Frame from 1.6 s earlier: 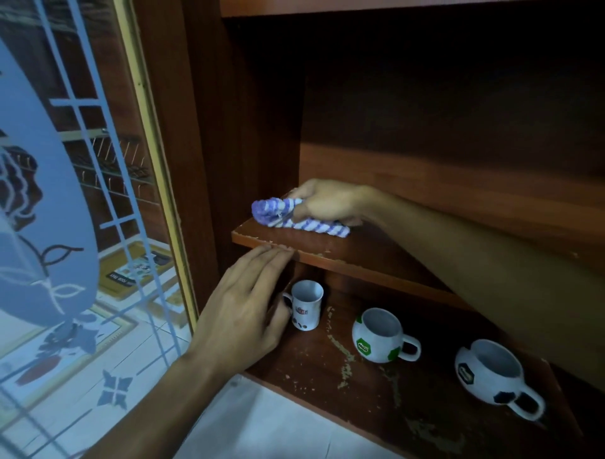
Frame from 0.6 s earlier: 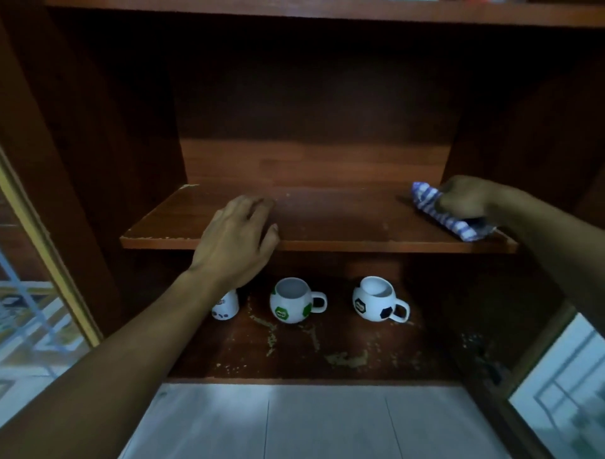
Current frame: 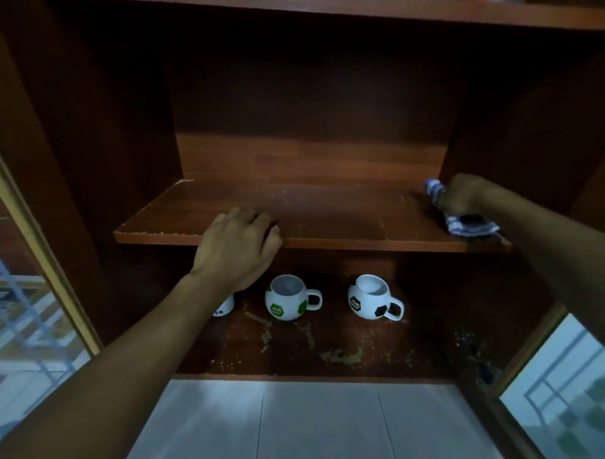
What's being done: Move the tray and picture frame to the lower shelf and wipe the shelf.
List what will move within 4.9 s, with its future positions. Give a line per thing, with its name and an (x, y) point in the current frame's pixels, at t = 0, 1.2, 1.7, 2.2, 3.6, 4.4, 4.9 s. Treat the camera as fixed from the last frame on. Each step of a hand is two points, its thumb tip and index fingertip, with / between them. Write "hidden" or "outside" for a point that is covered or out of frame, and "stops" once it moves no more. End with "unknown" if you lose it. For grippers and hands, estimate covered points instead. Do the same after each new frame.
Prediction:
blue and white checked cloth: (460, 216) (253, 186) (331, 179) (418, 171) (253, 210) (330, 200) (412, 317)
left hand: (273, 228)/(261, 234) (187, 243)/(167, 220) (172, 262)/(148, 210) (306, 235)/(291, 210) (227, 280)/(220, 239) (290, 192)/(272, 184) (364, 294)/(367, 262)
right hand: (428, 196)/(443, 211) (253, 182)/(250, 188) unknown

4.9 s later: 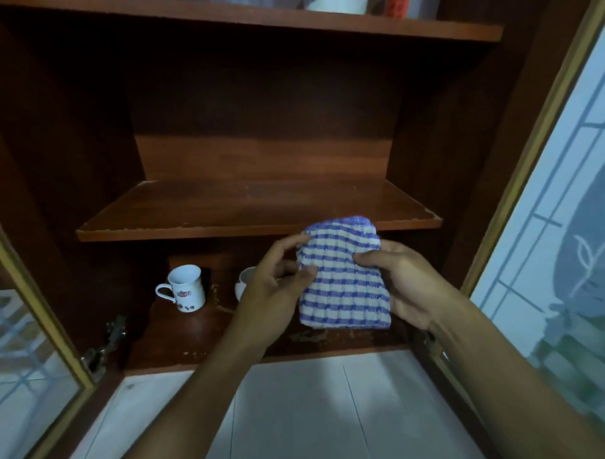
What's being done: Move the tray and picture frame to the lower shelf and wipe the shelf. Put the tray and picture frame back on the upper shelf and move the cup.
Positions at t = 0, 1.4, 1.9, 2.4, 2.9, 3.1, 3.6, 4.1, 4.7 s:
blue and white checked cloth: (344, 274) (391, 400) (393, 403) (390, 409) stops
left hand: (314, 266)/(315, 238) (376, 398)/(365, 368) (379, 400)/(379, 373) (358, 366)/(353, 324) (284, 392)/(281, 326) (264, 413)/(260, 342) outside/(200, 441) unknown
right hand: (352, 260)/(334, 249) (408, 384)/(393, 359) (402, 388)/(392, 362) (390, 370)/(381, 330) (333, 382)/(338, 315) (312, 410)/(319, 332) outside/(285, 442) unknown

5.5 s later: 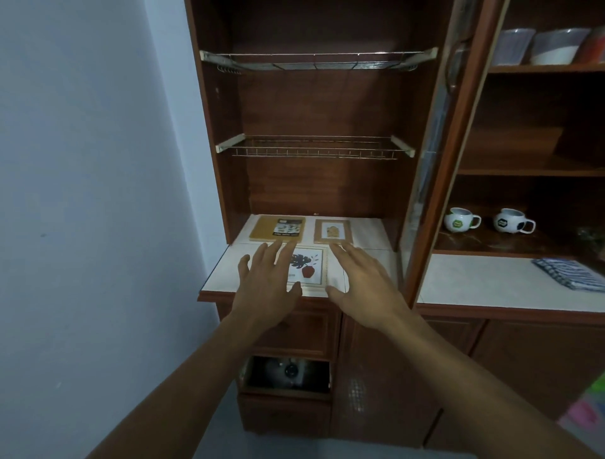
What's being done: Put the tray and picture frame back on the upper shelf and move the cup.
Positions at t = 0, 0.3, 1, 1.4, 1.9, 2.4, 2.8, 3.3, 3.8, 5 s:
left hand: (303, 280)/(290, 238) (295, 268)/(283, 230) (290, 235)/(283, 210) (293, 230)/(289, 209) (288, 235)/(285, 222) (287, 237)/(272, 226) (285, 235)/(259, 226) (282, 232)/(259, 216) (278, 227)/(257, 219) (260, 211)/(258, 209)
right hand: (326, 284)/(334, 238) (316, 269)/(323, 228) (309, 238)/(318, 210) (317, 232)/(326, 212) (324, 235)/(337, 225) (325, 234)/(340, 232) (324, 235)/(344, 230) (325, 239)/(347, 231) (322, 234)/(345, 237) (343, 220)/(340, 220)

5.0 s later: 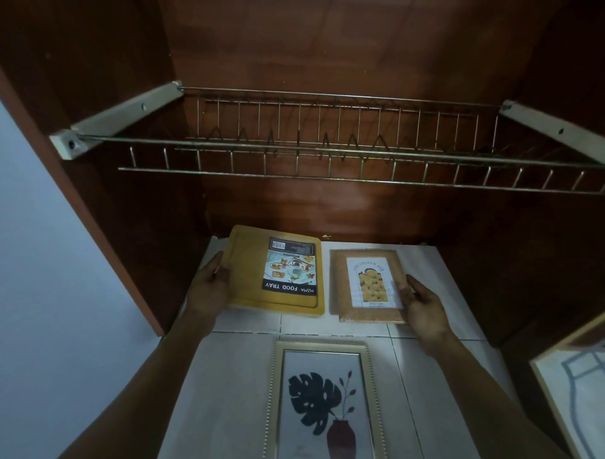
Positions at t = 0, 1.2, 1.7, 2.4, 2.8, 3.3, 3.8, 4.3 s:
yellow food tray: (274, 270) (257, 322) (249, 414) outside hidden hidden hidden hidden
small wooden picture frame: (370, 285) (407, 329) (446, 407) outside hidden hidden hidden hidden
left hand: (225, 262)/(223, 250) (168, 320)/(181, 301) (121, 451)/(148, 405) unknown
right hand: (396, 281)/(390, 280) (459, 344)/(458, 319) (533, 446)/(514, 394) outside unknown

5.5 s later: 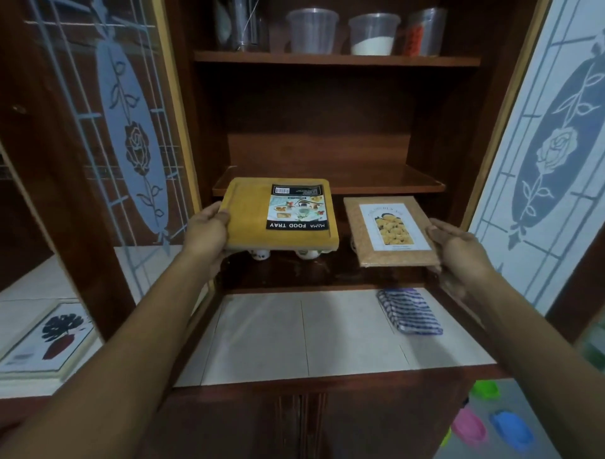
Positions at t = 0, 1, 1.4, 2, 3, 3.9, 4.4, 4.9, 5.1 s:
yellow food tray: (279, 214) (275, 155) (270, 158) (269, 170) (265, 173) stops
small wooden picture frame: (391, 230) (355, 155) (341, 155) (336, 156) (331, 167) (325, 173) stops
left hand: (224, 209)/(222, 202) (237, 145)/(235, 140) (234, 150)/(236, 144) (239, 168)/(232, 168) (239, 167)/(233, 165) unknown
right hand: (429, 229)/(422, 221) (380, 152)/(373, 151) (365, 151)/(363, 149) (361, 152)/(357, 151) (354, 161)/(350, 162) (344, 170)/(356, 169) (343, 170)/(354, 171) (337, 156)/(347, 158) (330, 157)/(340, 144)

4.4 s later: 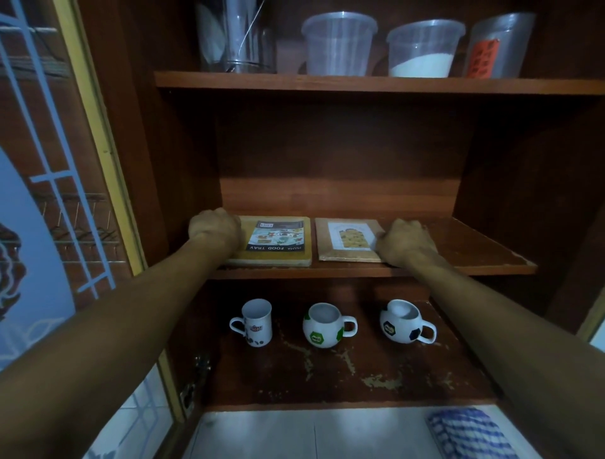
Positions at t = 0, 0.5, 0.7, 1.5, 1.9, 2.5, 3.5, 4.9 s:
left hand: (228, 230)/(222, 226) (248, 225)/(238, 216) (274, 219)/(262, 210) (333, 328)/(323, 250) outside/(315, 374) outside unknown
right hand: (379, 237)/(393, 236) (372, 221)/(385, 221) (363, 224)/(376, 203) (353, 328)/(371, 247) outside/(367, 363) outside unknown

